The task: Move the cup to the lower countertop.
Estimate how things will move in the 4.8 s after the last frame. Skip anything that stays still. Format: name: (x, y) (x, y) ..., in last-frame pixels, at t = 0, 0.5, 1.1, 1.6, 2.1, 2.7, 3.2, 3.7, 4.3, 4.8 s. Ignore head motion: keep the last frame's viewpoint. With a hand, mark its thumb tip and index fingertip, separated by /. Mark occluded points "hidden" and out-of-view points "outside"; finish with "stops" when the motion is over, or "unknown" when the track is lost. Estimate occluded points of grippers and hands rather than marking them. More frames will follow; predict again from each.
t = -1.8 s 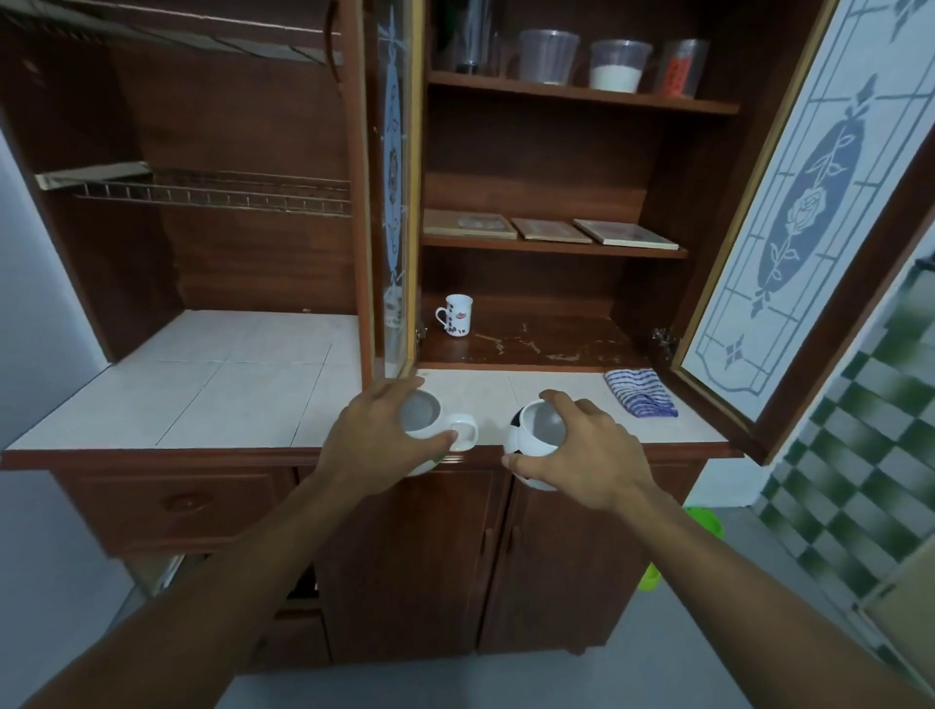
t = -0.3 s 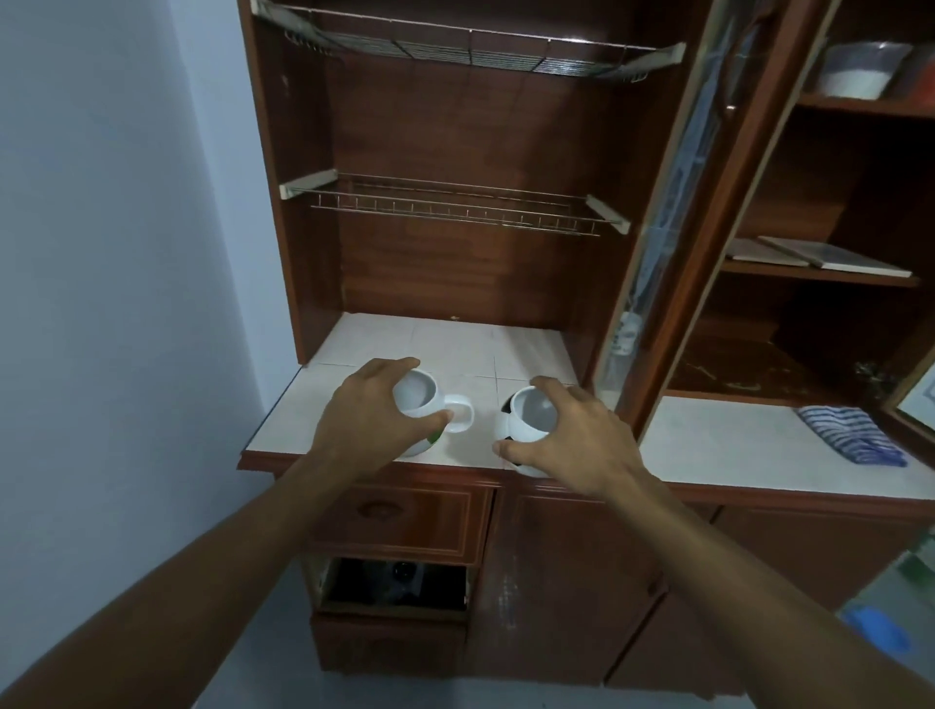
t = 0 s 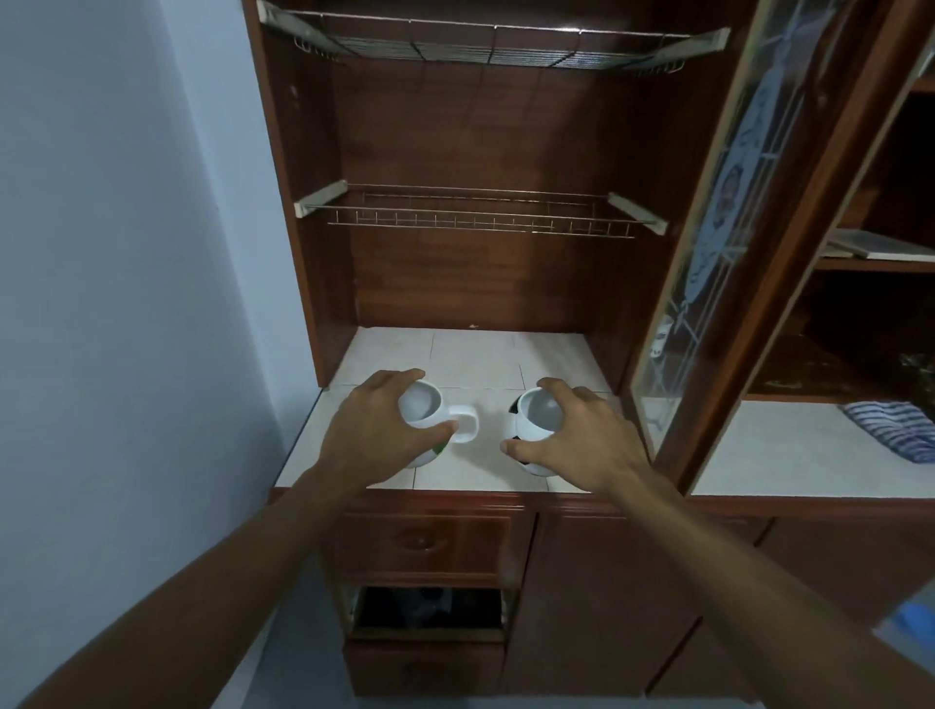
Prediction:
round white mug with green patches: (424, 420) (418, 381) (399, 346) (403, 341) (405, 342) (406, 343) (404, 338) (393, 342) stops
round white mug with black patches: (535, 428) (508, 386) (472, 346) (469, 341) (462, 338) (462, 339) (462, 337) (466, 344) stops
left hand: (454, 423)/(419, 370) (443, 381)/(412, 342) (418, 343)/(393, 320) (419, 339)/(397, 326) (420, 345)/(400, 324) (422, 346)/(404, 326) (423, 341)/(395, 313) (422, 337)/(408, 311) (440, 341)/(433, 297) (443, 355)/(440, 306)
right hand: (504, 441)/(539, 380) (484, 398)/(512, 351) (451, 354)/(476, 319) (449, 346)/(473, 318) (443, 344)/(465, 320) (443, 345)/(465, 321) (441, 342)/(468, 315) (441, 335)/(459, 300) (449, 342)/(458, 299) (469, 347)/(483, 295)

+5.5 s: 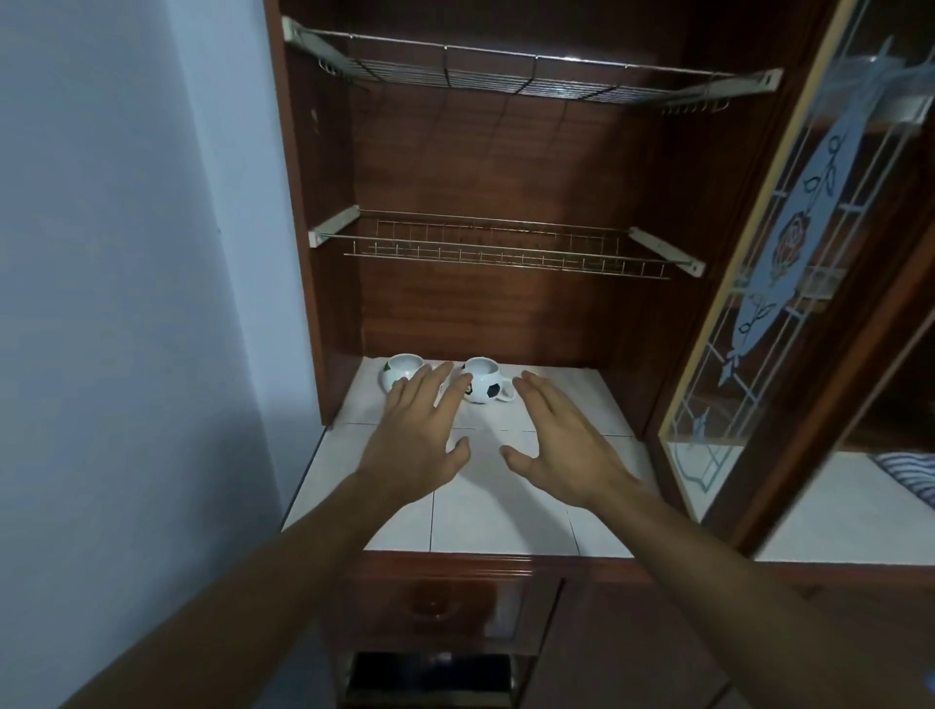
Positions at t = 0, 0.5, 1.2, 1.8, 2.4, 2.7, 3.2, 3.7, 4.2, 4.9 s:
left hand: (467, 449)/(462, 384) (525, 531)/(521, 443) (704, 681)/(699, 567) outside outside outside (904, 494)/(880, 433) (834, 450)/(811, 399) (762, 399)/(736, 359) (702, 368)/(682, 340)
right hand: (499, 444)/(515, 374) (569, 543)/(577, 443) (792, 702)/(799, 567) outside outside outside outside (865, 445)/(857, 392) (784, 409)/(774, 367) (708, 390)/(700, 355)

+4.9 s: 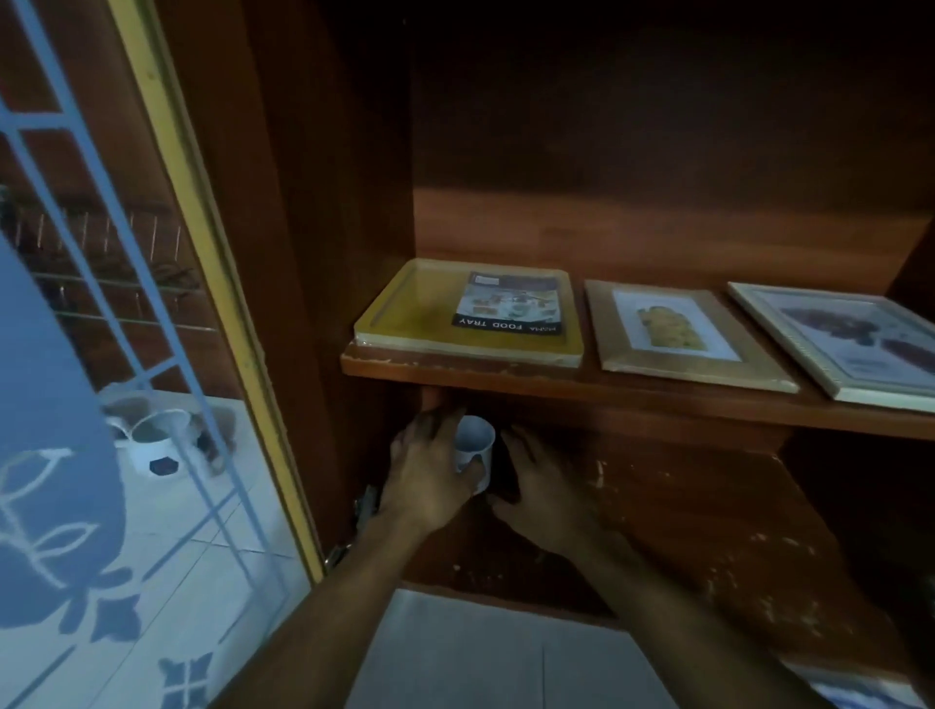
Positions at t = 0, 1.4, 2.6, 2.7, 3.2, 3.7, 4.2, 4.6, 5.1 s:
tall white printed mug: (473, 453) (484, 453) (493, 517) (494, 527) (518, 596) (493, 702) outside outside hidden
left hand: (476, 460)/(460, 406) (488, 425)/(470, 413) (491, 487)/(486, 455) (493, 503)/(488, 467) (568, 648)/(516, 528) outside/(489, 627) outside unknown
right hand: (488, 498)/(502, 429) (459, 484)/(486, 434) (441, 579)/(482, 508) (438, 603)/(482, 517) (470, 702)/(502, 611) outside outside unknown

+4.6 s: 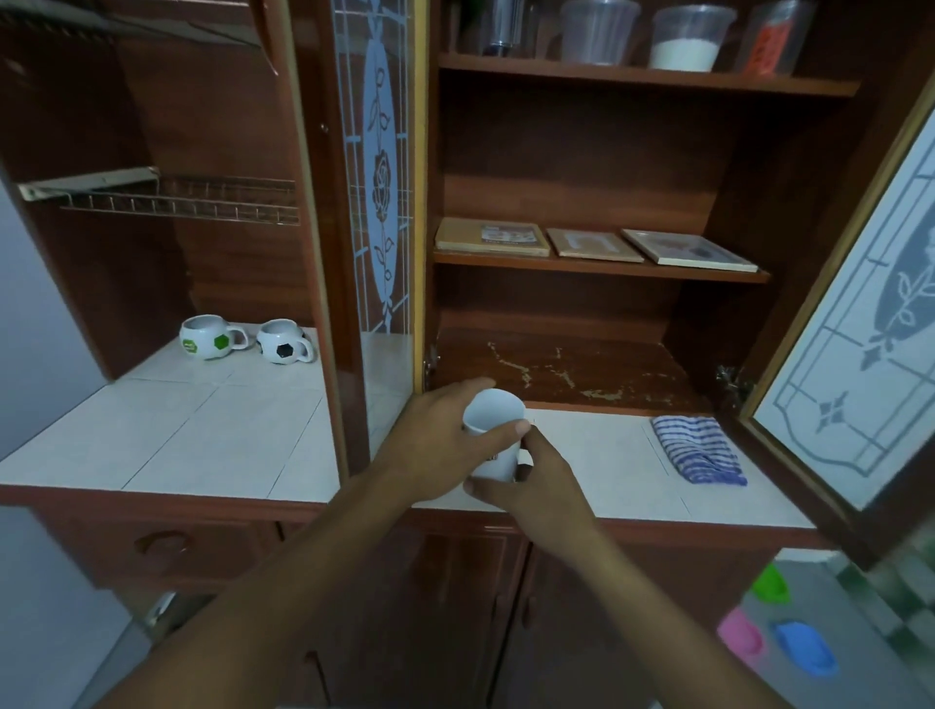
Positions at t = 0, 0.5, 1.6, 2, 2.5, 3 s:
tall white printed mug: (494, 434) (398, 489) (128, 455) (142, 415) (212, 364) (269, 331)
left hand: (530, 419)/(496, 379) (431, 485)/(424, 419) (145, 441)/(170, 397) (156, 405)/(177, 370) (224, 355)/(234, 334) (275, 329)/(288, 306)
right hand: (461, 473)/(492, 421) (350, 536)/(390, 474) (88, 511)/(145, 442) (103, 462)/(163, 410) (186, 397)/(224, 363) (250, 359)/(280, 334)

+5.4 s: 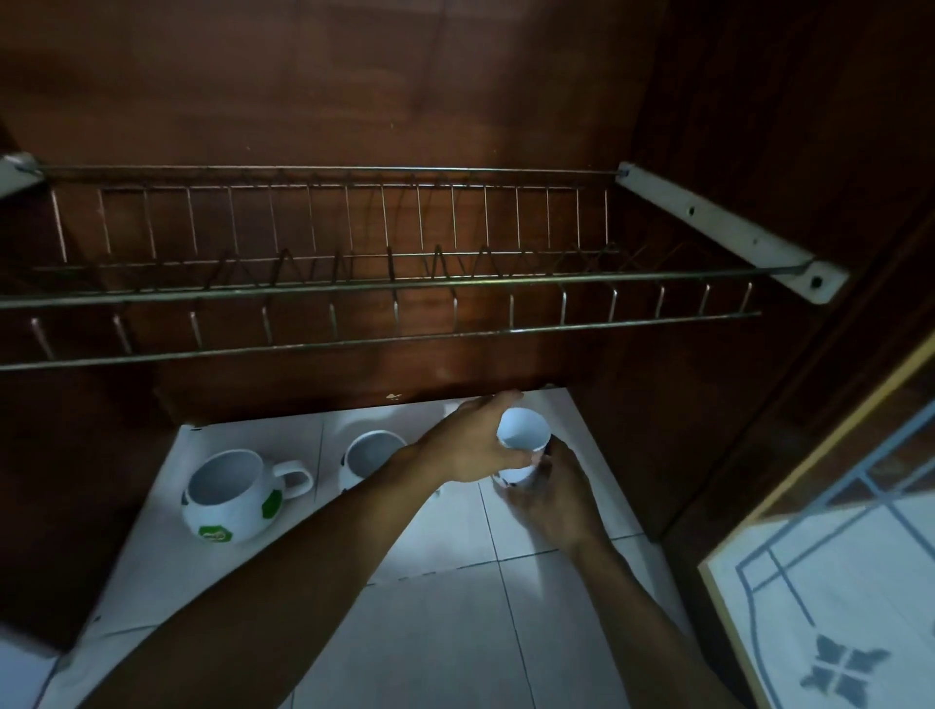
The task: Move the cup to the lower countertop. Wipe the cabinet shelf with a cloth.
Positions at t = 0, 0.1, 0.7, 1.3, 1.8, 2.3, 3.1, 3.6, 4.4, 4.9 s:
tall white printed mug: (520, 446) (519, 448) (521, 466) stops
left hand: (537, 454)/(521, 396) (527, 461)/(518, 398) (494, 521)/(500, 441) (441, 706)/(452, 586) outside outside unknown

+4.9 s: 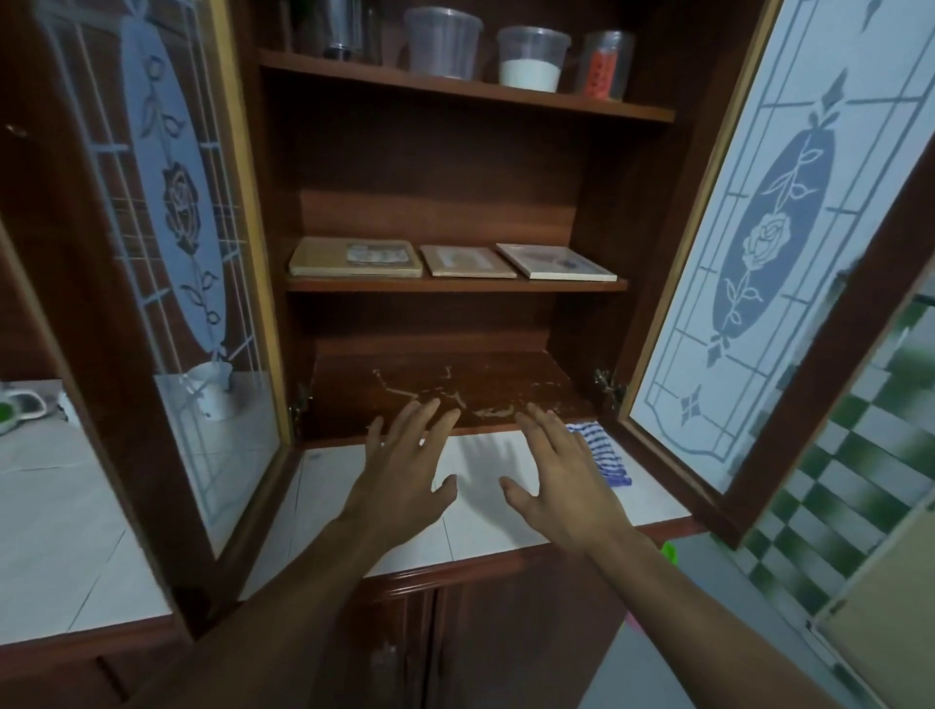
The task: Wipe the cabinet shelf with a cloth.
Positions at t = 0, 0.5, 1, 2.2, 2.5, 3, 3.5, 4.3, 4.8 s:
blue and white checked cloth: (602, 453) (602, 453) (602, 453) (578, 464) (564, 442) (535, 363) (513, 402) (525, 368) (495, 386)
left hand: (459, 470)/(454, 407) (474, 461)/(470, 401) (470, 422)/(469, 375) (542, 448)/(541, 417) (517, 430)/(514, 398) (484, 397)/(470, 378) (484, 402)/(466, 389) (480, 412)/(463, 408) (479, 410)/(463, 406)
right hand: (496, 467)/(519, 402) (516, 435)/(521, 382) (521, 413)/(527, 367) (574, 447)/(587, 423) (563, 422)/(566, 406) (533, 352)/(530, 334) (514, 397)/(506, 401) (526, 359)/(518, 354) (494, 381)/(481, 380)

